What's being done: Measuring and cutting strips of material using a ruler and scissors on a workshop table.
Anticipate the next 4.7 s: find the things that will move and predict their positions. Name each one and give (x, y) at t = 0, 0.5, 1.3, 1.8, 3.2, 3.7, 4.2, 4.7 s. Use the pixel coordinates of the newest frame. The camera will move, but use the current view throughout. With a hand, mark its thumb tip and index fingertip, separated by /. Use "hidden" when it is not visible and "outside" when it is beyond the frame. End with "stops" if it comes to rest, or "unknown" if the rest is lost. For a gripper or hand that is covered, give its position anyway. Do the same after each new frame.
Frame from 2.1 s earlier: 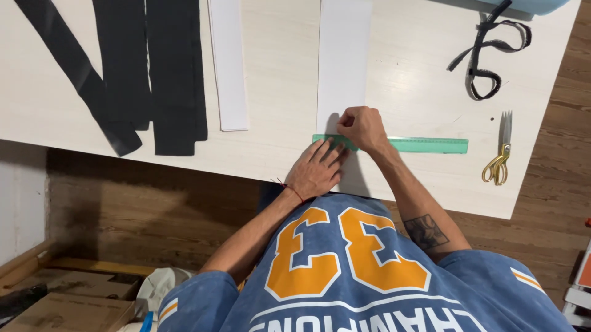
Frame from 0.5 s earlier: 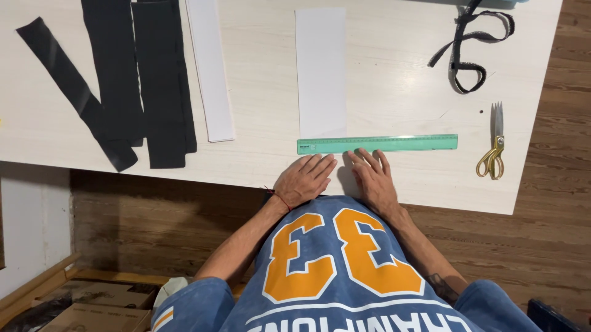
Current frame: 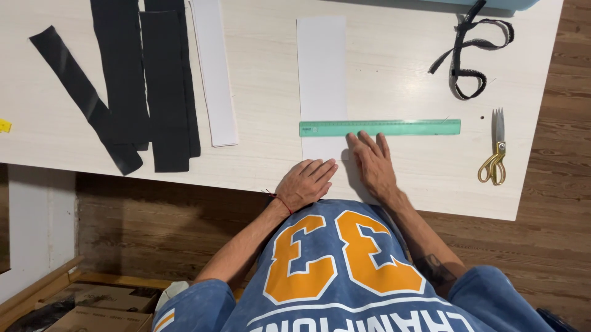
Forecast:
green plastic ruler: (380, 127) (374, 119) stops
left hand: (332, 182)/(336, 166) (329, 176)/(332, 162) (340, 154)/(335, 121) (340, 154)/(334, 120) (339, 154)/(334, 120) (339, 155)/(333, 122) (339, 155)/(333, 122) (334, 158)/(327, 134)
right hand: (354, 154)/(352, 149) (349, 146)/(348, 142) (344, 144)/(344, 140) (344, 143)/(344, 139) (344, 144)/(344, 140) (344, 144)/(344, 139) (344, 144)/(344, 140) (330, 114)/(335, 112)

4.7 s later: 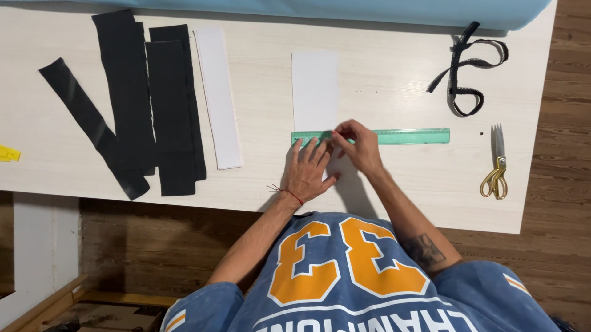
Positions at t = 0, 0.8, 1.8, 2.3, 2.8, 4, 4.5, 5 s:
green plastic ruler: (373, 136) (370, 138) (369, 139) (370, 139) (367, 139) (361, 113) (359, 108) (358, 105)
left hand: (336, 176)/(328, 153) (341, 177)/(332, 147) (340, 177)/(335, 145) (340, 177)/(335, 145) (340, 176)/(337, 147) (335, 147)/(324, 118) stops
right hand: (330, 135)/(335, 132) (321, 130)/(321, 126) (321, 128)/(320, 126) (320, 128)/(319, 127) (352, 129)/(350, 125) (357, 129)/(353, 122) (354, 131)/(354, 128) (353, 129)/(353, 128)

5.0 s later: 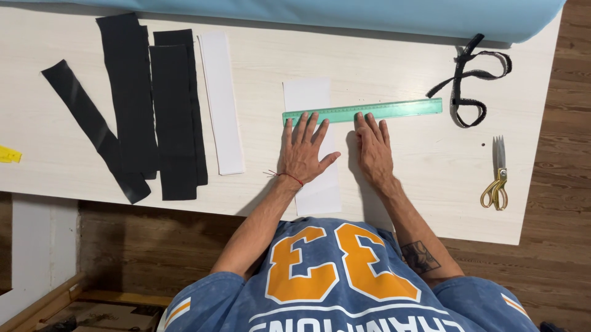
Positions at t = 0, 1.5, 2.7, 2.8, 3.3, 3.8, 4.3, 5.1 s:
green plastic ruler: (363, 113) (361, 112) (364, 114) (364, 113) (363, 114) (366, 111) (364, 109) (301, 138)
left hand: (341, 155)/(328, 120) (339, 154)/(329, 120) (340, 156)/(328, 125) (340, 155)/(329, 125) (340, 156)/(327, 126) (315, 131)/(317, 119) (296, 127)/(295, 116) (287, 63)/(285, 70)
right hand: (356, 136)/(357, 135) (358, 114)/(361, 112) (313, 105)/(313, 101) (313, 102)/(312, 100) (311, 103)/(311, 99) (329, 99)/(329, 95) (332, 92)/(331, 89) (362, 141)/(359, 136)

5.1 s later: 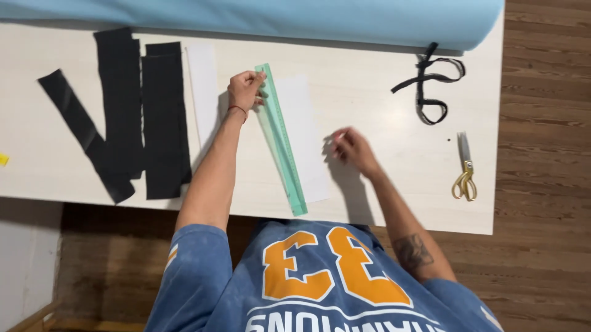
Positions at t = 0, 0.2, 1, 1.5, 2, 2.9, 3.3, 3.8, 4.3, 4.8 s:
green plastic ruler: (281, 139) (283, 145) (287, 142) (288, 142) (287, 141) (288, 142) (288, 142) (288, 141) (289, 142) (291, 144)
small red tailor's chalk: (332, 138) (323, 163) hidden hidden hidden hidden hidden (306, 134) (289, 101) (288, 97)
left hand: (265, 71)/(264, 77) (278, 74)/(262, 69) (293, 160)/(284, 119) (294, 165)/(285, 119) stops
right hand: (337, 139)/(334, 135) (324, 165)/(322, 162) (323, 171)/(320, 168) (323, 171)/(321, 169) (323, 171)/(321, 169) (322, 171)/(320, 169) (322, 171)/(320, 169) (306, 135)/(308, 130) (290, 105)/(290, 102) (288, 76)/(290, 73)

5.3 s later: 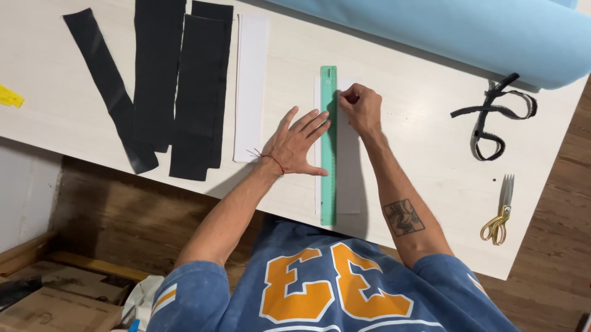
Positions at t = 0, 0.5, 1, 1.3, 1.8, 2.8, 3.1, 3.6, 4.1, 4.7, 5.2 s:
green plastic ruler: (329, 145) (330, 144) (325, 143) (281, 126) stops
wide white fabric strip: (340, 145) (340, 145) (340, 145) (340, 145) (333, 135) (332, 109) stops
gold-handled scissors: (502, 214) (502, 214) (502, 214) (502, 214) (502, 215) (367, 231) (347, 211) (343, 207) stops
small red tailor's chalk: (340, 94) (344, 141) (348, 189) (373, 176) (420, 176) stops
left hand: (331, 176)/(331, 121) (331, 175)/(331, 122) (326, 174)/(328, 121) (285, 155)/(282, 102) (322, 197)/(321, 178) (319, 173)/(325, 163) (332, 177)/(322, 157) stops
right hand: (342, 99)/(342, 96) (337, 183)/(340, 178) (347, 187)/(353, 188) (377, 177)/(382, 175) (495, 224)/(499, 220) (377, 233)/(364, 258) (351, 217)/(338, 234) (341, 215)/(334, 232) stops

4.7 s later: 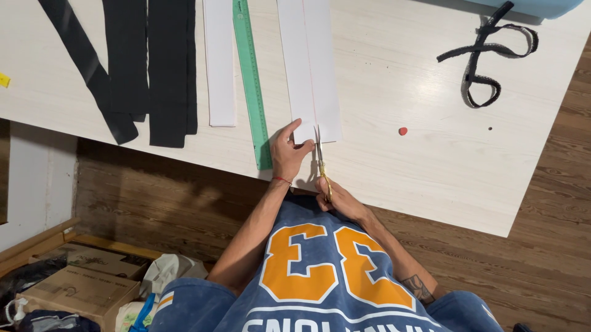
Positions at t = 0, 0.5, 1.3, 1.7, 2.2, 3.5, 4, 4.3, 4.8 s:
wide white fabric strip: (309, 68) (310, 69) (309, 69) (309, 69) (305, 69) (311, 79) (313, 81) (317, 81) (318, 80)
gold-handled scissors: (321, 167) (321, 167) (321, 166) (320, 164) (319, 161) (312, 154) (315, 155) (315, 153) (313, 146)
left hand: (310, 142)/(299, 118) (310, 142)/(299, 119) (309, 142)/(298, 119) (310, 142)/(298, 117) (310, 143)/(297, 117) (310, 154)/(300, 130) (320, 167)/(316, 156) (324, 173)/(318, 159) (322, 179)/(319, 161)
right hand: (320, 177)/(315, 193) (319, 177)/(315, 193) (318, 178)/(316, 193) (318, 175)/(315, 190) (315, 173)/(313, 187) (313, 166)/(313, 181) (318, 163)/(311, 180) (317, 163)/(312, 181) (313, 156)/(310, 172)

